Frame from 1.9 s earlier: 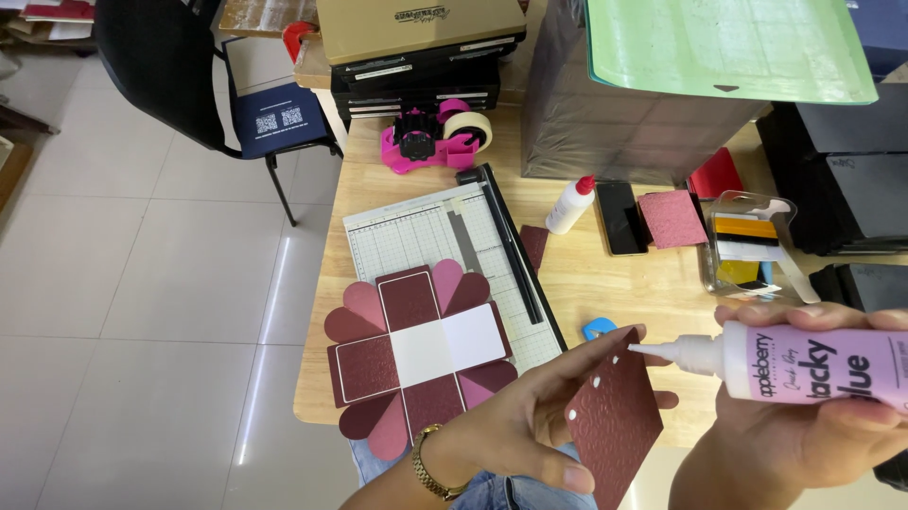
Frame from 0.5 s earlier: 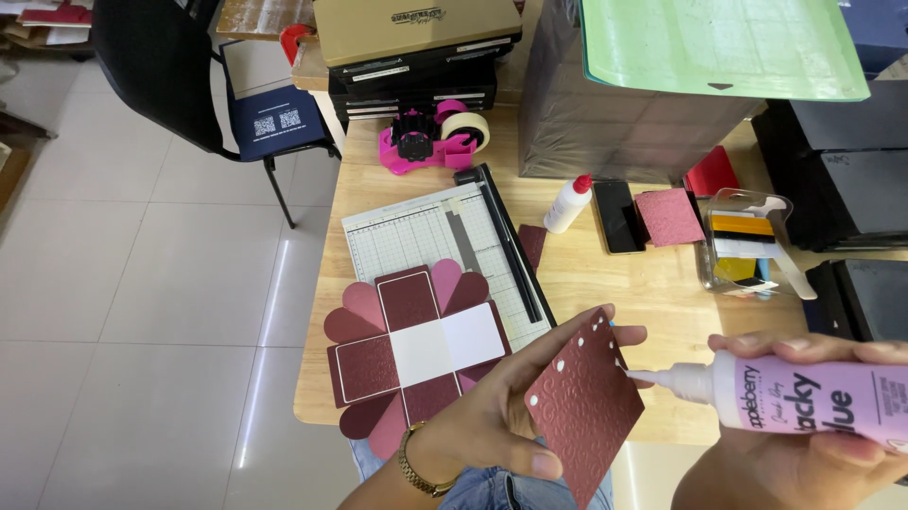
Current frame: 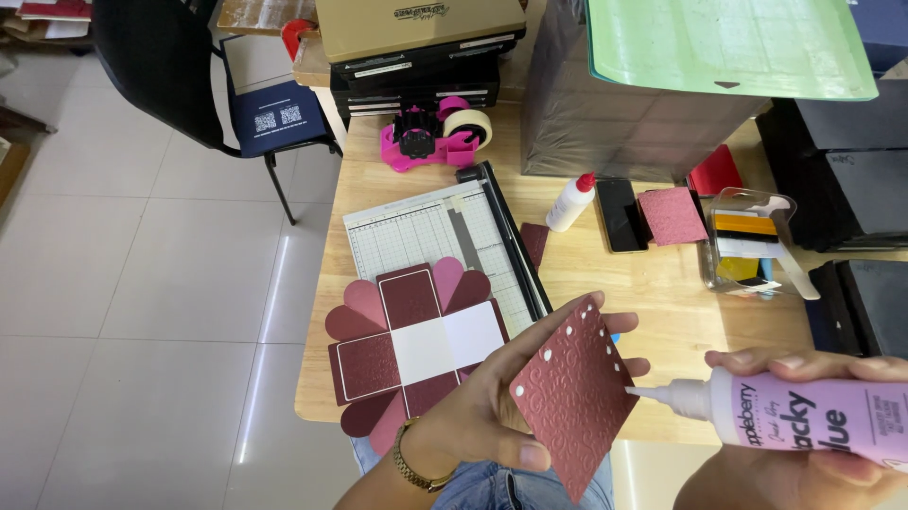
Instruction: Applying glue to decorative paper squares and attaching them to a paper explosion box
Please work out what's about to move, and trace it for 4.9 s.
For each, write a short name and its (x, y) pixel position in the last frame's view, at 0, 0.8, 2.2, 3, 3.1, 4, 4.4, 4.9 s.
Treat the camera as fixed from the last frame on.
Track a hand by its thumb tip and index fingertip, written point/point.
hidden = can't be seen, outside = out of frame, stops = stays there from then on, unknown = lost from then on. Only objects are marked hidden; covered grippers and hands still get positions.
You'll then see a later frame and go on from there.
lilac tacky glue bottle: (794, 412) (782, 428) (759, 479) (751, 446) (758, 444) (756, 417) (753, 403) (762, 369)
maroon embossed paper square: (573, 397) (570, 384) (578, 367) (597, 390) (598, 389) (589, 392) stops
left hand: (549, 461)/(596, 302) (546, 446)/(582, 290) (554, 421)/(586, 282) (577, 457)/(609, 307) (577, 457)/(612, 309) (573, 458)/(606, 305) (576, 459)/(610, 310) (569, 458)/(602, 303)
right hand: (866, 455)/(857, 370) (865, 487)/(851, 385) (871, 491)/(830, 431) outside/(826, 388) (787, 506)/(834, 386) (847, 486)/(821, 369) (834, 466)/(815, 357) (825, 417)/(813, 323)

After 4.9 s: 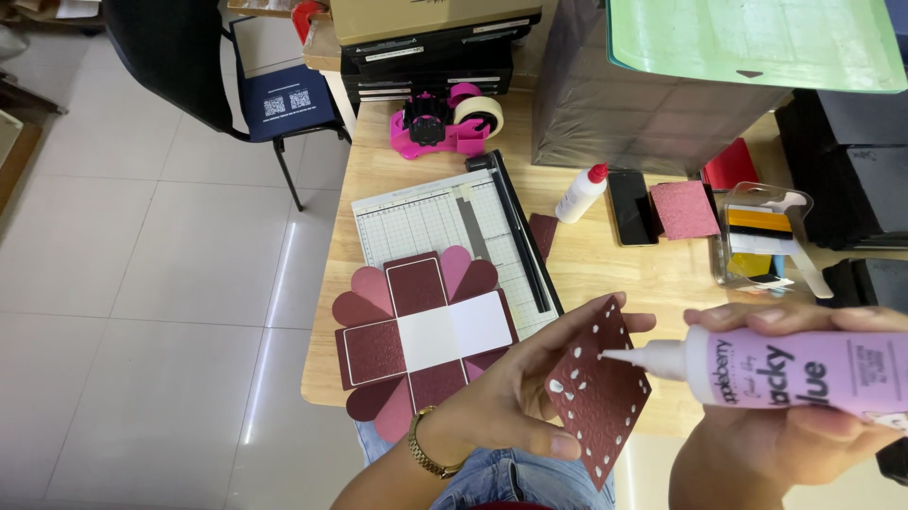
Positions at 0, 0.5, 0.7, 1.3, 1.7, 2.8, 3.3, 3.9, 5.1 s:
lilac tacky glue bottle: (780, 370) (780, 352) (772, 369) (770, 401) (761, 420) (755, 390) (764, 378) (782, 353) (754, 399)
maroon embossed paper square: (599, 390) (596, 387) (582, 377) (577, 366) (587, 371) (576, 371) (573, 371) (582, 393) (599, 397)
left hand: (579, 454)/(616, 298) (574, 448)/(612, 296) (563, 436)/(597, 286) (560, 421)/(594, 281) (570, 430)/(598, 286) (558, 426)/(594, 287) (556, 425)/(592, 286) (555, 450)/(604, 306) (582, 441)/(622, 323)
right hand: (845, 421)/(836, 325) (842, 405)/(835, 310) (835, 420)/(829, 330) (831, 459)/(814, 361) (830, 484)/(813, 378) (804, 441)/(800, 349) (820, 427)/(810, 341) (836, 405)/(841, 313) (794, 441)/(805, 361)

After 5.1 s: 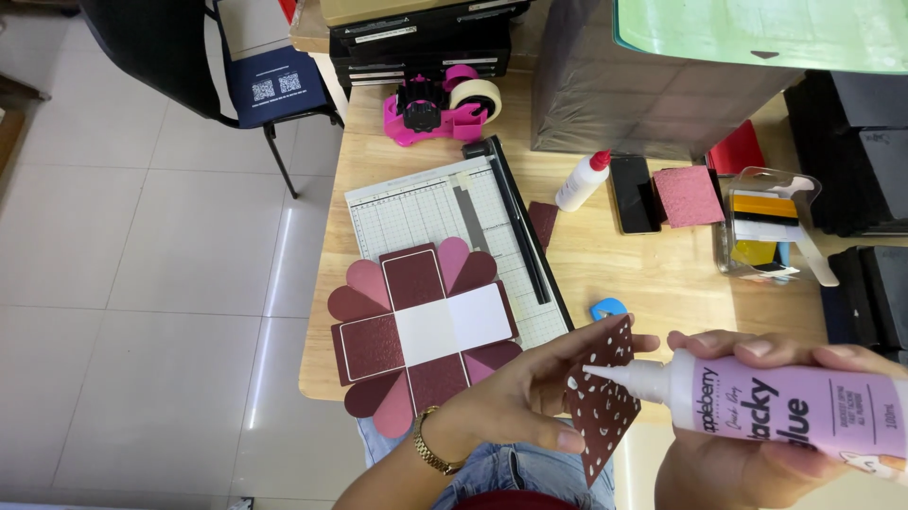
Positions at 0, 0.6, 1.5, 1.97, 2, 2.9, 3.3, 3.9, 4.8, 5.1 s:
lilac tacky glue bottle: (766, 402) (768, 403) (762, 404) (848, 380) (855, 371) (705, 336) (722, 349) (712, 335) stops
maroon embossed paper square: (603, 398) (605, 396) (604, 395) (589, 394) (587, 394) (462, 360) (444, 364) (426, 360) (462, 340) (531, 349)
left hand: (585, 446)/(626, 320) (590, 445)/(628, 319) (588, 447)/(629, 318) (560, 436)/(615, 316) (556, 434)/(616, 318) (435, 377)/(477, 306) (416, 385)/(450, 314) (393, 388)/(412, 299) (474, 399)/(413, 283) (548, 419)/(467, 293)
right hand: (811, 450)/(821, 361) (815, 451)/(827, 366) (811, 455)/(819, 366) outside/(905, 336) outside/(907, 330) (689, 326)/(696, 326) (707, 345)/(708, 343) (696, 346)/(694, 332) (595, 330)/(599, 274) (523, 411)/(537, 280)

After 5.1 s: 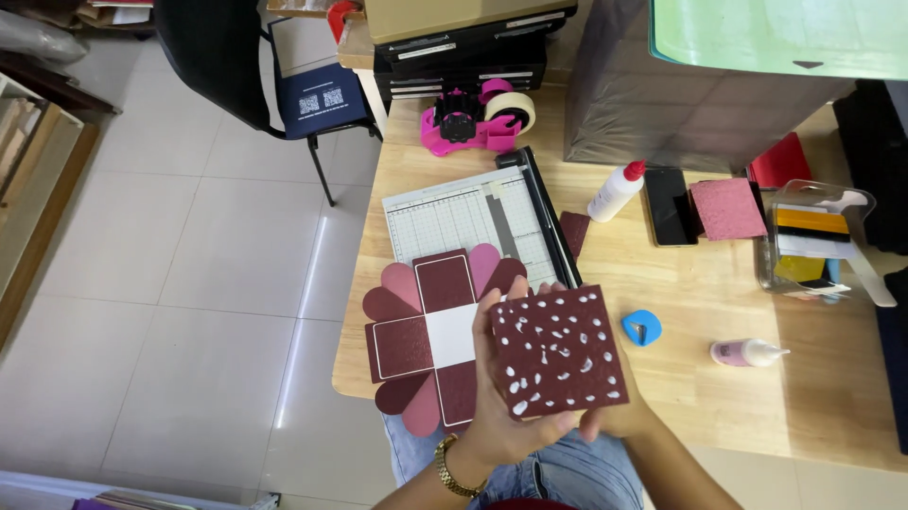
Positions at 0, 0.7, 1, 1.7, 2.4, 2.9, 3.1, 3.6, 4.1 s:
maroon embossed paper square: (558, 351) (600, 350) (599, 344) (753, 320) (515, 328) stops
left hand: (573, 417)/(497, 294) (602, 395)/(556, 310) (601, 392)/(545, 311) (518, 336)/(501, 296) (496, 347)/(476, 295) (479, 337)/(482, 307) (485, 337)/(484, 311) (492, 344)/(494, 311) (491, 344)/(492, 311)
right hand: (549, 414)/(565, 286) (613, 381)/(600, 285) (651, 374)/(628, 283) (798, 340)/(746, 283) (516, 366)/(508, 309) (510, 358)/(499, 317) stops

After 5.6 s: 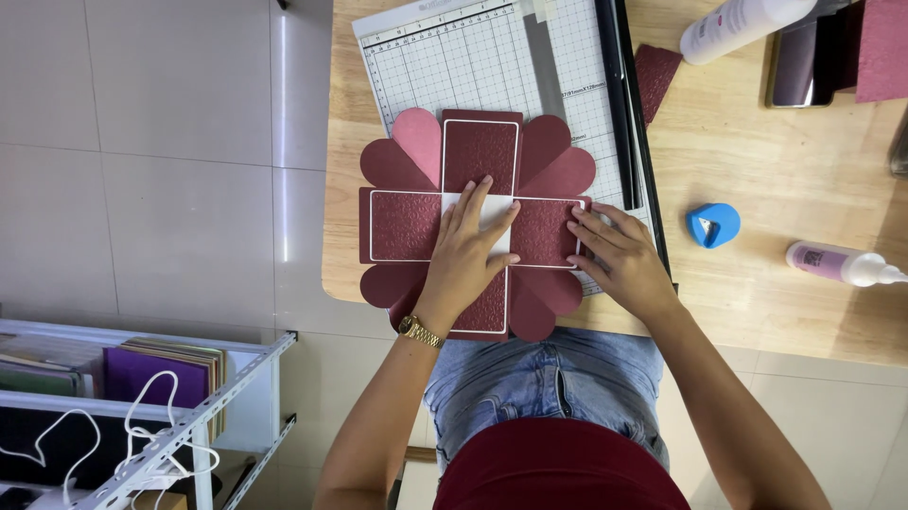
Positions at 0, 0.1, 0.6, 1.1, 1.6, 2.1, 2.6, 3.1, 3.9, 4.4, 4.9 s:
left hand: (519, 259)/(519, 206) (518, 259)/(520, 206) (518, 258)/(519, 206) (518, 258)/(519, 206) (519, 258)/(520, 206) (519, 260)/(519, 207) (520, 260)/(520, 207) (520, 259)/(520, 207) (515, 256)/(518, 205) (403, 297)/(405, 255) (523, 265)/(519, 217)
right hand: (569, 256)/(568, 224) (568, 257)/(568, 224) (568, 257)/(567, 224) (568, 257)/(567, 224) (568, 257)/(568, 224) (569, 257)/(567, 225) (568, 258)/(566, 224) (568, 258)/(566, 224) (567, 260)/(565, 225) (568, 259)/(568, 229) (607, 254)/(602, 234)

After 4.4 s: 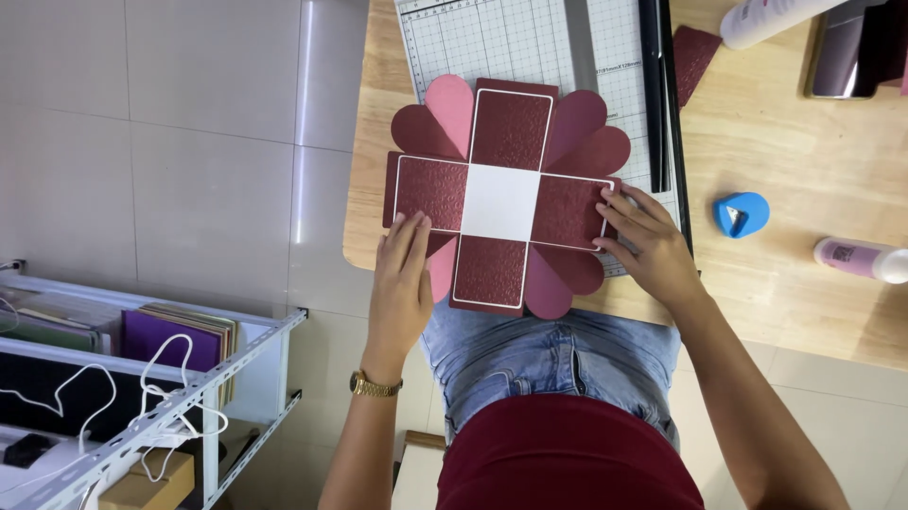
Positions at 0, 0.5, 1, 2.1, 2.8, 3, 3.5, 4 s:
left hand: (426, 261)/(431, 217) (546, 238)/(546, 188) (533, 225)/(543, 177) (539, 231)/(547, 181) stops
right hand: (592, 236)/(595, 204) (633, 231)/(629, 210) (593, 236)/(598, 196) (589, 237)/(596, 194) (589, 237)/(596, 194) (588, 237)/(596, 193) (589, 236)/(596, 193) (583, 219)/(589, 180)

